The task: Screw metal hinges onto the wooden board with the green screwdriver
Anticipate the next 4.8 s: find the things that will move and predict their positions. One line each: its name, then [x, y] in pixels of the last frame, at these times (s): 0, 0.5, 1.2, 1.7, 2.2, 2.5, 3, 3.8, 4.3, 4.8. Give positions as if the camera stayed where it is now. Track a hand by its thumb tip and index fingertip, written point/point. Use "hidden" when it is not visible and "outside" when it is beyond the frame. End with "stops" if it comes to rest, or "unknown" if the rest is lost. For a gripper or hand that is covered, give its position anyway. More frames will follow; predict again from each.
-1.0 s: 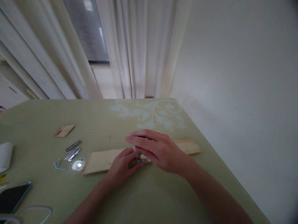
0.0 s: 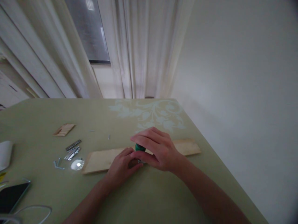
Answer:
right hand: [135, 154]/[131, 142] [135, 150]/[132, 139] [140, 151]/[126, 142] [143, 152]/[127, 144] [144, 146]/[131, 136] [138, 149]/[141, 144] [135, 152]/[143, 142] [140, 152]/[138, 150] [143, 151]/[142, 145] [143, 151]/[141, 146]

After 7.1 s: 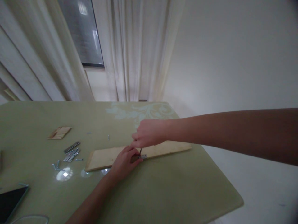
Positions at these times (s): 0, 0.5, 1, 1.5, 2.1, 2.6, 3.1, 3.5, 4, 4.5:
green-handled screwdriver: [141, 149] [144, 143] [145, 144] [143, 144] [157, 135] [163, 149] [167, 145] [167, 144] [166, 146] [169, 146]
small silver screw: [109, 138] [109, 138] [109, 138] [109, 138] [109, 138] [121, 138] [135, 137] [149, 152] [148, 153] [147, 155]
left hand: [141, 158]/[139, 158] [141, 159]/[139, 158] [141, 159]/[140, 158] [141, 158]/[139, 158] [135, 149]/[136, 150] [110, 136]/[110, 136] [132, 138]/[132, 138] [145, 152]/[146, 152] [146, 156]/[148, 156] [146, 155]/[146, 155]
right hand: [142, 145]/[142, 145] [147, 143]/[146, 142] [148, 149]/[151, 144] [147, 146]/[146, 141] [157, 137]/[159, 136] [162, 150]/[162, 149] [165, 146]/[165, 147] [167, 146]/[166, 146] [167, 147]/[168, 144] [170, 145]/[174, 138]

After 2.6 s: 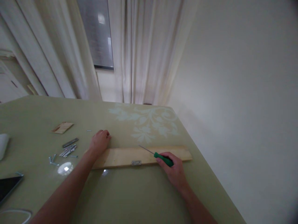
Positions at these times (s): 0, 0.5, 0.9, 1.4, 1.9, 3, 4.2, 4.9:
green-handled screwdriver: [159, 157] [164, 153] [165, 153] [163, 154] [165, 155] [151, 145] [141, 151] hidden
small silver screw: [116, 139] [130, 140] [143, 158] [142, 159] [141, 161] [140, 161] hidden hidden
left hand: [109, 136]/[109, 137] [128, 141]/[129, 141] [140, 157]/[141, 158] [141, 162]/[143, 163] [141, 161]/[141, 161] [141, 161]/[142, 161] [142, 160]/[142, 163] [142, 160]/[144, 164]
right hand: [158, 158]/[159, 157] [162, 154]/[162, 155] [164, 154]/[164, 154] [164, 156]/[165, 152] [166, 153]/[171, 147] [147, 146]/[152, 142] [143, 154]/[140, 146] [132, 155]/[141, 146]

